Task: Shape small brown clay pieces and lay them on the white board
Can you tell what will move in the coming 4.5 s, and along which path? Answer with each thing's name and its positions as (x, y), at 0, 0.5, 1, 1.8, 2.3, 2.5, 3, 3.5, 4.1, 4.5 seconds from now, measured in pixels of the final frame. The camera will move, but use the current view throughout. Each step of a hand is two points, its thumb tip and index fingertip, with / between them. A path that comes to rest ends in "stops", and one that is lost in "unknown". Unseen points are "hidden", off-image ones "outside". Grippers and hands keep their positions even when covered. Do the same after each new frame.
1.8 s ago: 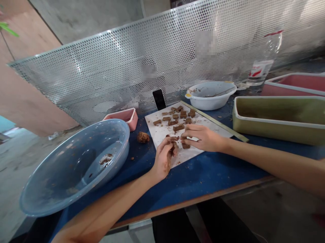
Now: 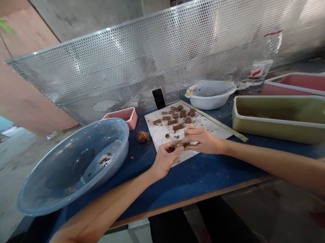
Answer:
left hand: (184, 147)/(185, 147) (184, 147)/(183, 144) (184, 147)/(181, 150) (180, 141)/(176, 153) (181, 141)/(179, 150) (179, 139)/(177, 152) (173, 141)/(176, 139) (174, 142)/(173, 143) (174, 142)/(173, 145) (178, 141)/(179, 141)
right hand: (182, 148)/(179, 146) (183, 146)/(180, 144) (184, 147)/(181, 146) (182, 144)/(181, 141) stops

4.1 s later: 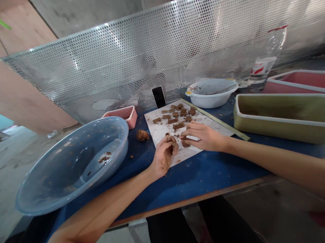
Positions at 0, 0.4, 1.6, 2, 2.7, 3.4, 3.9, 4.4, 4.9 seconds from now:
left hand: (174, 141)/(173, 144) (179, 140)/(180, 140) (182, 143)/(182, 147) (184, 145)/(184, 143) (184, 145)/(184, 143) (183, 144)/(183, 145) (180, 141)/(177, 154) (183, 143)/(181, 149) (182, 143)/(179, 152)

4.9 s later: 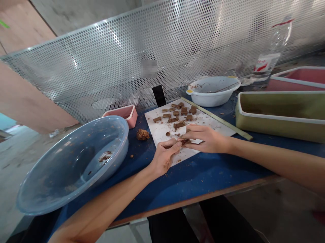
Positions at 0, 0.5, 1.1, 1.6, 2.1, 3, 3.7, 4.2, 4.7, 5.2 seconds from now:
left hand: (183, 142)/(179, 152) (183, 143)/(182, 150) (181, 140)/(179, 147) (178, 137)/(180, 139) (175, 137)/(177, 137) (175, 138)/(177, 138) stops
right hand: (184, 145)/(179, 141) (184, 144)/(179, 143) (184, 142)/(176, 136) (184, 140)/(183, 138) (187, 132)/(187, 134) (185, 133)/(183, 133) (184, 135)/(182, 133) (184, 143)/(184, 144) (184, 144)/(185, 143) (185, 146)/(181, 142)

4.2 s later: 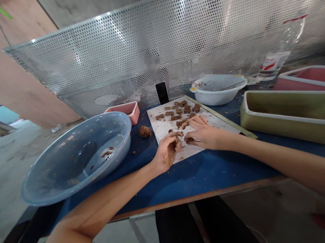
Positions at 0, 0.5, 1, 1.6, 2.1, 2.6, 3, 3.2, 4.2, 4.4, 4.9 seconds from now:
left hand: (178, 136)/(182, 136) (178, 137)/(182, 137) (178, 137)/(182, 137) (178, 137)/(182, 137) (178, 137)/(182, 138) (181, 148)/(186, 145) (178, 150)/(181, 149) stops
right hand: (187, 141)/(186, 141) (186, 141)/(187, 141) (187, 143)/(184, 139) (187, 140)/(187, 141) (187, 142)/(187, 142) (193, 136)/(188, 138) (194, 138)/(186, 141) (194, 140)/(188, 142) (193, 139)/(190, 140) (193, 140)/(189, 140) (193, 148)/(190, 143)

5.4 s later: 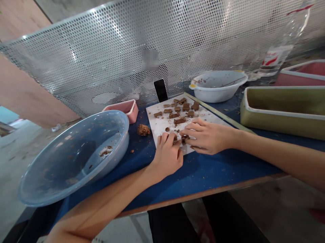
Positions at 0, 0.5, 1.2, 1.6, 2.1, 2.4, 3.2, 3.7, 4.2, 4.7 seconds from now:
right hand: (190, 147)/(189, 141) (190, 146)/(189, 141) (191, 140)/(189, 137) (191, 141)/(188, 138) (190, 142)/(186, 139) (190, 142)/(187, 139) (191, 142)/(185, 140) (193, 136)/(186, 135) (190, 138)/(188, 137) (190, 139)/(188, 137)

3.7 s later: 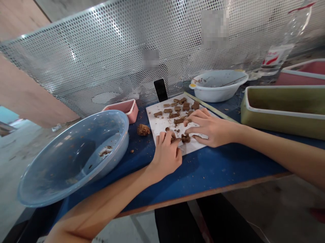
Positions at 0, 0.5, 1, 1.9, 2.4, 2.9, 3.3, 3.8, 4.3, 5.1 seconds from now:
right hand: (193, 136)/(186, 135) (190, 138)/(188, 137) (190, 138)/(188, 137) (187, 142)/(188, 133) (187, 141)/(186, 132) (187, 141)/(187, 136) (187, 141)/(187, 136) (187, 141)/(183, 133) (185, 140)/(184, 137) (189, 132)/(178, 126)

